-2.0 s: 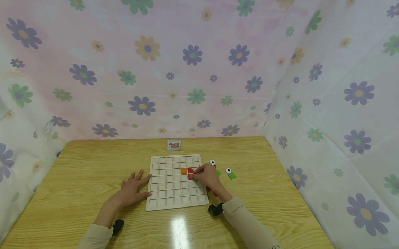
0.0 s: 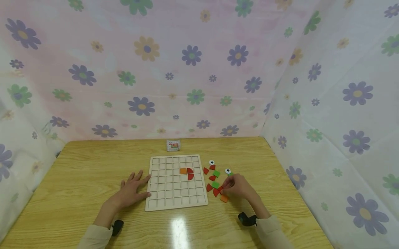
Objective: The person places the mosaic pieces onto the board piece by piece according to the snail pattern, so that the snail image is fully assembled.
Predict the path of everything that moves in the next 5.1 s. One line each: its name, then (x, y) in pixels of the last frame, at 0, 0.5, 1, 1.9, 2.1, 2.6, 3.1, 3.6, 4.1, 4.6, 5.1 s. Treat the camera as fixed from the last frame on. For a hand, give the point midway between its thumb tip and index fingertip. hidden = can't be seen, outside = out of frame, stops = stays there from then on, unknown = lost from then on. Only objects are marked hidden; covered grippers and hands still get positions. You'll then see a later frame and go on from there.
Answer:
orange square tile: (224, 199) (226, 198) (226, 198) (225, 189) (222, 187) (216, 186) (210, 189) (200, 187) (194, 182) (190, 177) (187, 177)
right hand: (226, 191) (230, 201) (230, 201) (228, 189) (226, 186) (219, 186) (213, 189) (205, 187) (199, 181) (195, 175) (191, 176)

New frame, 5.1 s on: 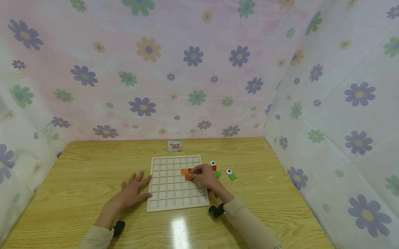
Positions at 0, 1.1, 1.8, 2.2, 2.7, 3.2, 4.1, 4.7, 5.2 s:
right hand: (192, 176) (189, 177) (189, 177) (189, 177) (191, 175) (207, 170) (217, 169) stops

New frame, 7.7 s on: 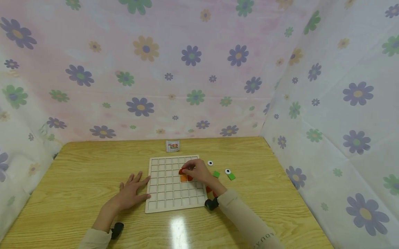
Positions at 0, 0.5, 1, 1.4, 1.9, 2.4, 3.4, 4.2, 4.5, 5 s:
right hand: (185, 171) (183, 171) (180, 170) (180, 170) (180, 172) (180, 172) (180, 170) (196, 174) (204, 180) (210, 188)

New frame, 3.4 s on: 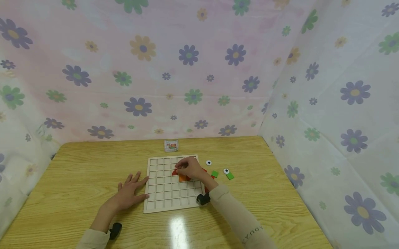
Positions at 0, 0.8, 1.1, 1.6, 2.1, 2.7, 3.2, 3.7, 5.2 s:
red quarter-circle tile: hidden (208, 188) (208, 188) (208, 188) (208, 187) (208, 187) (207, 185) (205, 181) (185, 179)
right hand: (179, 170) (195, 173) (202, 180) (208, 187) (209, 188) (210, 189) (210, 188) (207, 183) (188, 182)

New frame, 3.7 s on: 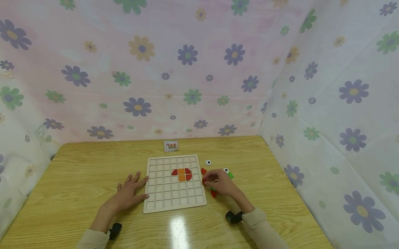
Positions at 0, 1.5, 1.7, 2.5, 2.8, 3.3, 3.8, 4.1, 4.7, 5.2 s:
red quarter-circle tile: (204, 181) (184, 179) (181, 177) (176, 177) stops
right hand: (207, 182) (188, 181) (186, 180) (181, 177) stops

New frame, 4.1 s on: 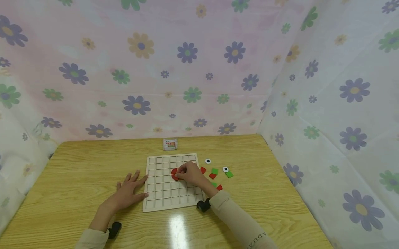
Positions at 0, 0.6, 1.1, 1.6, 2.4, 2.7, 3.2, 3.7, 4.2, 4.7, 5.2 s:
red quarter-circle tile: (203, 170) (203, 170) (203, 170) (203, 170) (203, 170) (203, 169) (204, 170) (205, 170) (205, 170) (203, 174) (197, 179)
right hand: (179, 177) (179, 177) (179, 177) (181, 173) (206, 170) (205, 170) (206, 173) (208, 172) (209, 172) (206, 175) (201, 180)

